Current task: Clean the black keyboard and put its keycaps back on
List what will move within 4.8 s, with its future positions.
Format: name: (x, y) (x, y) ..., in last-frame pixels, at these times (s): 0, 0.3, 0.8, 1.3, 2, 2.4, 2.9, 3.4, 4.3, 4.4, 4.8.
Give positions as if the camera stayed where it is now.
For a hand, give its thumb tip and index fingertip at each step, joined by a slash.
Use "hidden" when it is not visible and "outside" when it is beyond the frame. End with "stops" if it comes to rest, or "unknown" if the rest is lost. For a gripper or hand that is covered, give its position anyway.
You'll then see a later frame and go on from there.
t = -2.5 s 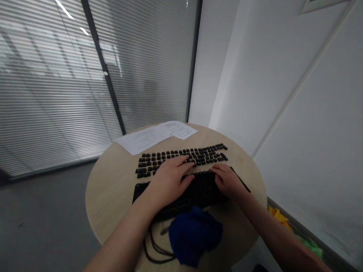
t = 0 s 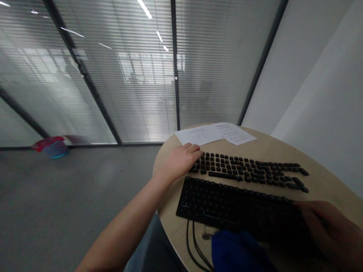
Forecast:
small black keycap: (193, 165) (191, 170) (188, 182) (188, 184) (189, 184) (189, 184) (188, 184) (188, 185) hidden hidden hidden
left hand: (197, 156)/(202, 157) (189, 171)/(194, 170) (186, 184)/(189, 184) (185, 187)/(190, 185) (186, 185)/(191, 186) (187, 184)/(190, 184) (181, 183)/(188, 187) (181, 183)/(188, 189) (184, 182)/(186, 183) (184, 178)/(187, 176) (188, 181)/(190, 175)

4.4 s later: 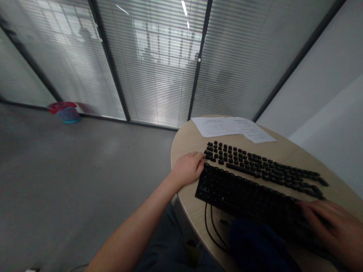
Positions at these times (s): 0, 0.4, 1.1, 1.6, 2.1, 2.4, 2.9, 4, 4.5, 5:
small black keycap: (216, 142) (216, 142) (216, 141) (218, 148) (210, 172) (209, 172) (209, 171) hidden hidden hidden
left hand: (203, 162)/(205, 160) (206, 165)/(208, 160) (199, 160)/(198, 164) (199, 161)/(198, 163) (199, 161)/(197, 163) (199, 162)/(197, 164) (199, 161)/(197, 163) (201, 160)/(197, 163) (211, 169)/(202, 166) (211, 166)/(199, 168)
right hand: (304, 209)/(298, 209) (242, 151)/(239, 153) (217, 142)/(215, 143) (220, 149)/(218, 148) (212, 173)/(209, 173) (211, 173)/(208, 174) (210, 173)/(209, 174) (215, 166)/(211, 168) (237, 146)/(232, 145) (235, 141)/(231, 138)

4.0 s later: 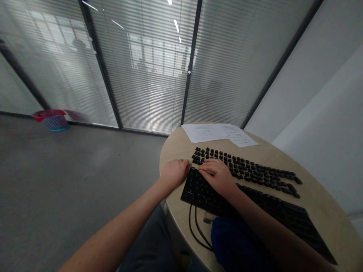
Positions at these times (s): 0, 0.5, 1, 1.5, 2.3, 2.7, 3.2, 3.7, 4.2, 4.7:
small black keycap: (208, 150) (208, 150) (208, 150) (207, 149) (201, 175) (201, 176) (201, 176) hidden hidden hidden
left hand: (188, 165)/(186, 169) (197, 173)/(189, 171) (197, 171)/(187, 173) (197, 171)/(187, 173) (194, 165)/(189, 172) (195, 166)/(189, 173) (195, 166)/(188, 173) (191, 171)/(195, 171) (190, 178)/(201, 177) (183, 166)/(191, 165)
right hand: (201, 170)/(197, 172) (220, 151)/(216, 150) (221, 146)/(217, 144) (209, 149)/(207, 148) (203, 178)/(199, 176) (202, 179)/(201, 179) (203, 179)/(200, 177) (216, 164)/(211, 162) (223, 148)/(220, 146) (214, 150)/(212, 149)

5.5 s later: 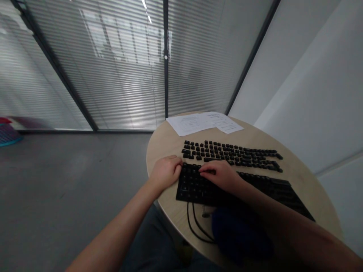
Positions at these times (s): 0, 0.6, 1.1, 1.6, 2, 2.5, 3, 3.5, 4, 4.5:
left hand: (179, 165)/(181, 169) (177, 165)/(177, 168) (178, 165)/(174, 168) (180, 162)/(174, 167) (182, 159)/(176, 167) (189, 160)/(188, 162) (183, 164)/(191, 164) (183, 163)/(191, 164) (188, 172)/(200, 166) (195, 171)/(197, 173)
right hand: (202, 174)/(198, 174) (201, 175)/(197, 176) (201, 177)/(199, 179) (209, 165)/(206, 167) (280, 130)/(271, 133) (249, 156)/(245, 156) (234, 169)/(227, 164) (221, 171)/(211, 168) (219, 135)/(215, 134) (210, 140)/(207, 139)

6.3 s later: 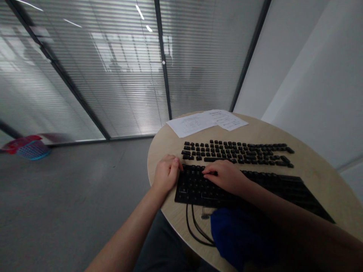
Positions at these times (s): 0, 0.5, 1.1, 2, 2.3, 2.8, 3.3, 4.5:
small black keycap: (212, 141) (212, 141) (212, 141) (212, 141) (210, 141) (211, 146) (209, 173) (208, 174)
left hand: (177, 158)/(182, 172) (181, 160)/(184, 174) (185, 162)/(186, 172) (209, 186)/(206, 175) (207, 185)/(203, 178) (208, 185)/(205, 180) (205, 184)/(206, 177) (204, 184)/(208, 175)
right hand: (205, 175)/(202, 176) (204, 176)/(203, 176) (206, 175)/(203, 175) (215, 139)/(212, 139) (213, 142)/(211, 140) (213, 148)/(211, 146) (212, 174)/(208, 174) (211, 174)/(208, 176)

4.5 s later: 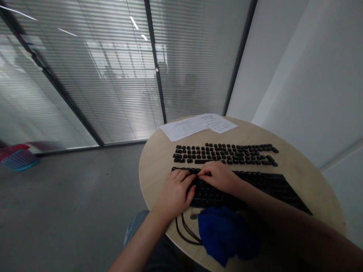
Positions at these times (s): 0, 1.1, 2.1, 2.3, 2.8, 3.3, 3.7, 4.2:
small black keycap: (207, 144) (207, 143) (206, 142) (206, 156) (204, 175) (203, 176) (204, 178) (204, 174)
left hand: (194, 186)/(197, 177) (198, 188)/(199, 177) (155, 163)/(166, 164) (159, 162)/(168, 166) (164, 162)/(171, 167) (164, 162)/(172, 167) (164, 163)/(171, 168) (162, 162)/(169, 166)
right hand: (201, 176)/(198, 178) (209, 144)/(207, 143) (207, 143)/(205, 142) (207, 158)/(206, 156) (207, 176)/(203, 178) (206, 177)/(205, 180) (206, 179)/(206, 181) (214, 174)/(205, 175)

